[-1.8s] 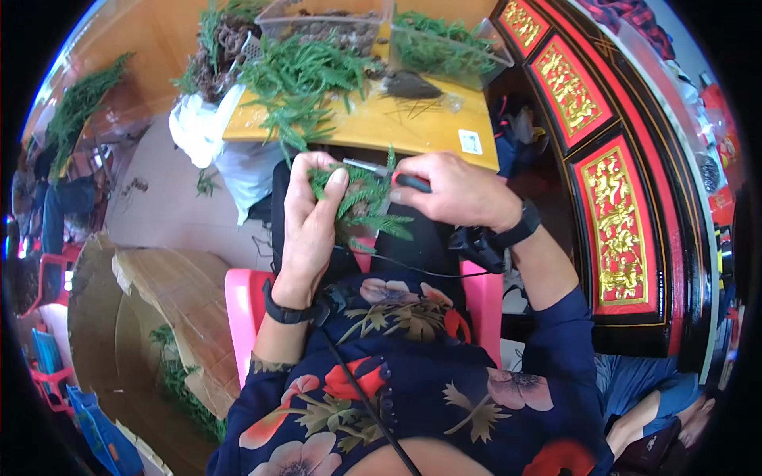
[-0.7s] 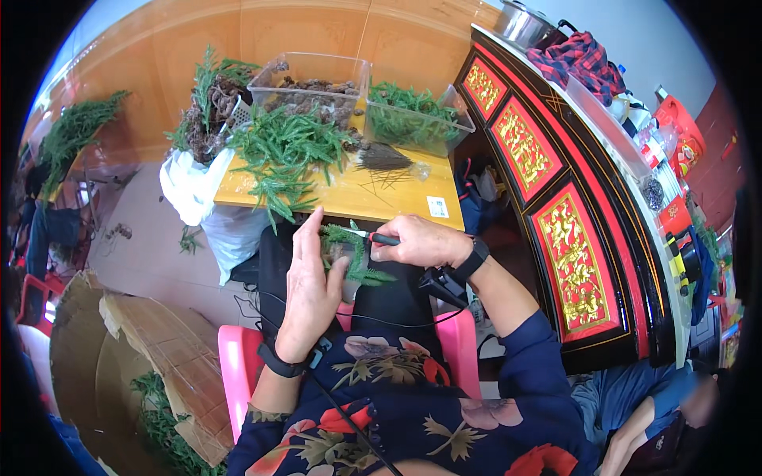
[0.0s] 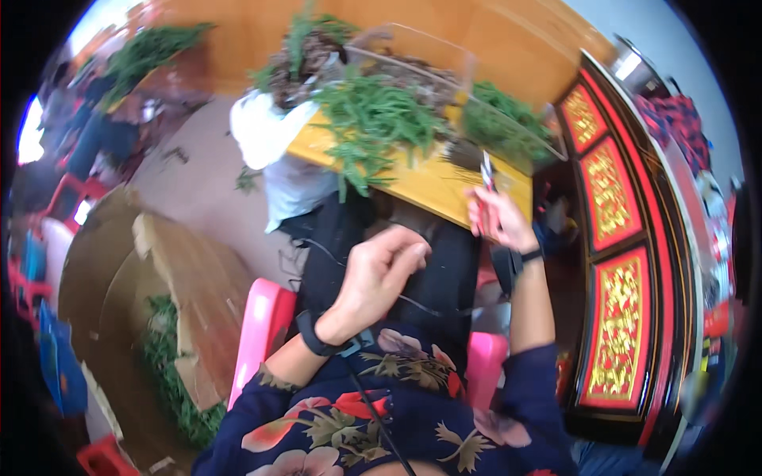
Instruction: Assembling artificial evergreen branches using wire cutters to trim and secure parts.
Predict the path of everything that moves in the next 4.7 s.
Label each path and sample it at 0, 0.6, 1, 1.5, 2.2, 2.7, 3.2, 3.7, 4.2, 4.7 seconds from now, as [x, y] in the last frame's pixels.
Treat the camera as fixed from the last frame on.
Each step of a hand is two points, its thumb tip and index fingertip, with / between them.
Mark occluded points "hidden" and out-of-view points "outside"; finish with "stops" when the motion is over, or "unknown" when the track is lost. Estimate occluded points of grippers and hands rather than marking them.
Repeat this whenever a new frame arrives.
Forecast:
red-handled wire cutters: [488, 190] [461, 241] [468, 242] [497, 223] [500, 208] [516, 221] stops
thin dark wire: hidden hidden [443, 192] [454, 203] hidden hidden hidden hidden [460, 201] [458, 193]
left hand: [420, 255]/[418, 246] [437, 229]/[431, 216] [429, 177]/[426, 174] [439, 194]/[446, 182] [429, 224]/[441, 212] [436, 222]/[445, 216] [439, 203]/[437, 203] [331, 133]/[305, 128] [346, 118]/[345, 117] [385, 90]/[379, 84]
right hand: [480, 187]/[465, 195] [450, 239]/[438, 242] [443, 241]/[433, 240] [473, 228]/[485, 226] [482, 207]/[499, 202] [480, 204]/[494, 199] [445, 205]/[431, 207] [466, 205]/[453, 205] [456, 205]/[444, 205] [459, 204]/[446, 207]

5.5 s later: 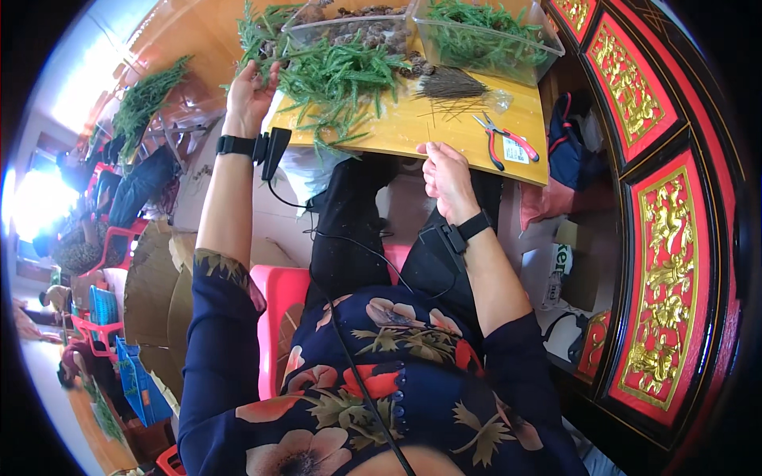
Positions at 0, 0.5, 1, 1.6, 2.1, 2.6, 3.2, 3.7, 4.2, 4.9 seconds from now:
thin dark wire: [427, 133] [439, 98] [395, 130] [431, 136] hidden hidden hidden hidden hidden [377, 188]
artificial evergreen sprig: [264, 54] [346, 140] [364, 169] [356, 154] [382, 164] [392, 168] [351, 122] [334, 124] stops
small pine cone: hidden hidden hidden hidden hidden hidden hidden [429, 73] [380, 104] [365, 169]
left hand: [249, 63]/[257, 63] [306, 118]/[313, 113] [337, 162]/[333, 149] [317, 160]/[324, 158] [355, 173]/[352, 162] [373, 165]/[372, 158] [337, 108]/[316, 101] [344, 153]/[328, 135] [362, 142]/[353, 120] [352, 174]/[365, 154]
right hand: [429, 143]/[418, 152] [439, 114]/[426, 120] [389, 155]/[385, 161] [415, 131]/[408, 133] [394, 148]/[394, 148] [398, 153]/[416, 166] [441, 73]/[442, 78] [437, 71]/[433, 70] [389, 99]/[387, 96] [393, 192]/[392, 183]

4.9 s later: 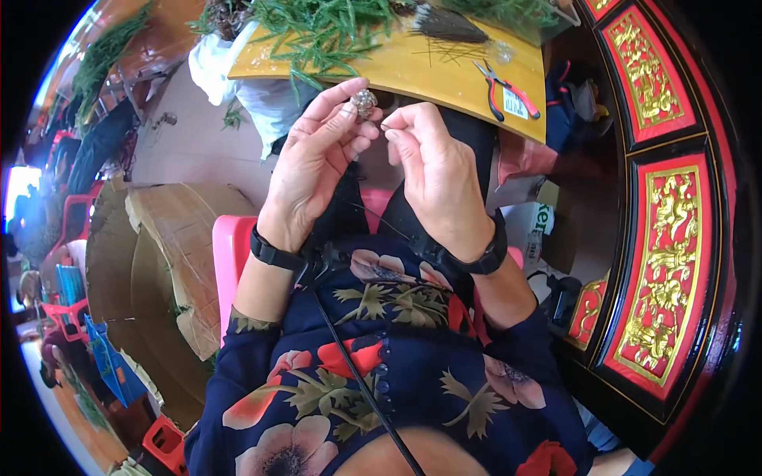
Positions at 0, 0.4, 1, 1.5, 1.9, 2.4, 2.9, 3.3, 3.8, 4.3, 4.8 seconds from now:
thin dark wire: [379, 125] [393, 115] [392, 115] [379, 126] [370, 129] [370, 132] [384, 135] [358, 105] [387, 107] [398, 109] hidden
small pine cone: [363, 102] [374, 110] [386, 118] [374, 125] [348, 122] [350, 134] [364, 150] [371, 137] [388, 142] [394, 140] [379, 142]
left hand: [348, 107]/[363, 85] [358, 111]/[375, 94] [375, 116]/[381, 100] [351, 111]/[363, 103] [322, 109]/[341, 97] [323, 120]/[342, 112] [340, 126]/[357, 129] [353, 120]/[360, 125] [381, 133]/[373, 115] [384, 130]/[393, 142] [372, 126]/[378, 140]
right hand: [397, 131]/[397, 120] [414, 122]/[418, 118] [404, 128]/[412, 124] [398, 133]/[404, 129] [395, 137]/[398, 136] [396, 134]/[396, 131] [405, 131]/[406, 126] [410, 116]/[405, 113] [398, 124]/[388, 117] [400, 125]/[395, 124] [402, 133]/[394, 123]

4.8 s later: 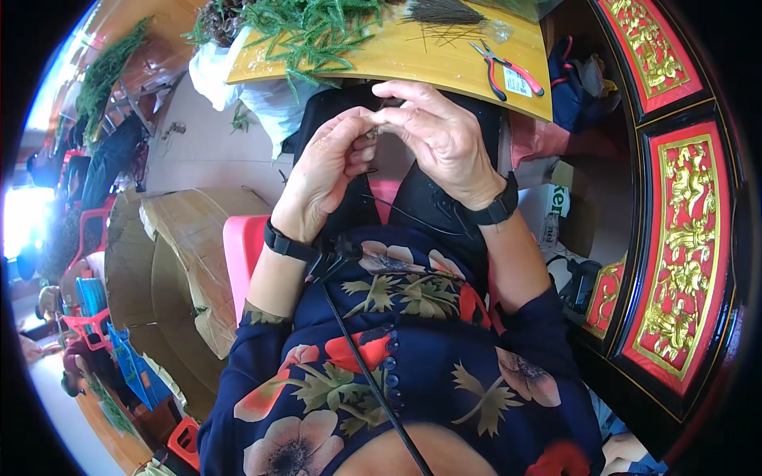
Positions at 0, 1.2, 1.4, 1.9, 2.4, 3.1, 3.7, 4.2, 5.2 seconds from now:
artificial evergreen sprig: [308, 54] [308, 54] [308, 54] [308, 54] [308, 54] [308, 54] [308, 54] [308, 54] outside
small pine cone: [373, 131] [372, 141] [372, 138] [379, 130] [370, 119] [381, 123] [389, 114] [398, 108] [394, 114]
left hand: [365, 116]/[373, 129] [367, 128]/[375, 136] [365, 127]/[378, 137] [373, 120]/[375, 129] [388, 113]/[385, 115] [402, 119]/[395, 124] [404, 116]/[390, 112] [326, 64]/[326, 65] outside
right hand: [394, 120]/[385, 110] [393, 133]/[386, 121] [397, 137]/[386, 124] [394, 125]/[392, 114] [413, 110]/[406, 99] [404, 113]/[403, 103] [408, 104]/[399, 105] [423, 96]/[414, 96] [417, 103]/[408, 104]

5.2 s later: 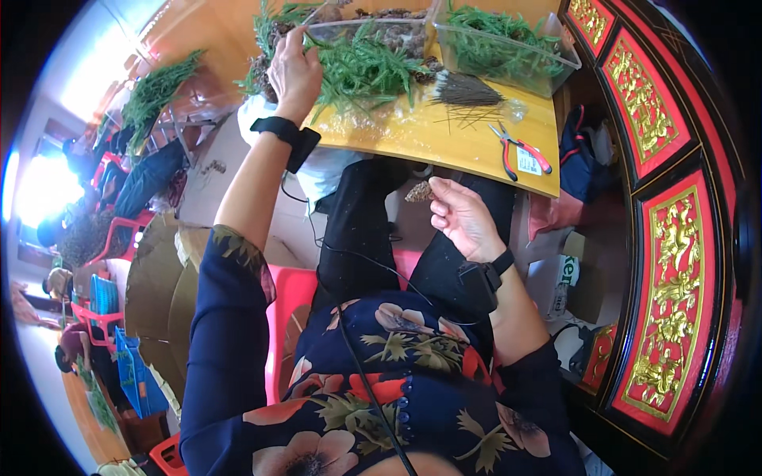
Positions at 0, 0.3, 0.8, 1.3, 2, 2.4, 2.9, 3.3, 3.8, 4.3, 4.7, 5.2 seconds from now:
artificial evergreen sprig: [307, 42] [306, 24] [335, 74] [413, 163] [415, 190] [395, 190] [405, 182] [397, 186] [384, 189] [377, 189] [377, 182] [387, 190]
small pine cone: [419, 192] [420, 192] [421, 194] [415, 198] [421, 208] [407, 201] [407, 196] [408, 200] [409, 205] [403, 200] [398, 197] [404, 206]
left hand: [318, 48]/[310, 28] [309, 25]/[301, 14] [307, 66]/[295, 64] [395, 174]/[390, 163] [401, 187]/[411, 188] [380, 181]/[390, 181] [392, 189]/[394, 181] [400, 195]/[391, 188] [395, 194]/[389, 194] [392, 195]/[386, 192] [388, 188]/[392, 184] [388, 198]/[390, 200]
right hand: [439, 183]/[432, 183] [438, 182]/[430, 183] [439, 181]/[433, 183] [424, 187]/[425, 184] [425, 194]/[431, 189] [405, 205]/[413, 190] [410, 205]/[414, 190] [412, 205]/[411, 193] [412, 214]/[414, 204] [407, 214]/[408, 201] [405, 208]/[405, 191] [418, 215]/[409, 199]

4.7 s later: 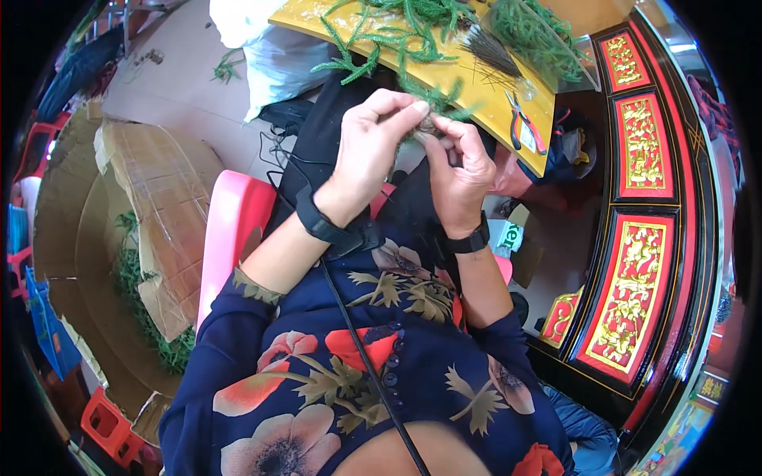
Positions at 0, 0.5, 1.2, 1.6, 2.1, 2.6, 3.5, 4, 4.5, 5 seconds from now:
artificial evergreen sprig: [429, 101] [431, 113] [423, 124] [421, 123] [430, 134] [422, 120] [429, 207] [424, 181] [401, 204] [415, 184]
small pine cone: [426, 124] [427, 135] [426, 145] hidden hidden hidden [414, 199] [409, 179] [384, 184] [395, 174]
left hand: [423, 110]/[424, 108] [412, 121]/[412, 123] [422, 134]/[416, 135] [425, 147]/[416, 137] [422, 154]/[417, 144] [425, 144]/[430, 130] [421, 166]/[429, 166] [420, 156]/[424, 153] [404, 155]/[420, 159] [409, 146]/[416, 145]
right hand: [426, 137]/[436, 120] [437, 148]/[437, 130] [434, 158]/[438, 143] [442, 133]/[443, 121] [436, 144]/[435, 131] [442, 143]/[430, 146] [453, 159]/[450, 156] [440, 153]/[436, 137] [442, 159]/[427, 147] [441, 148]/[436, 136]

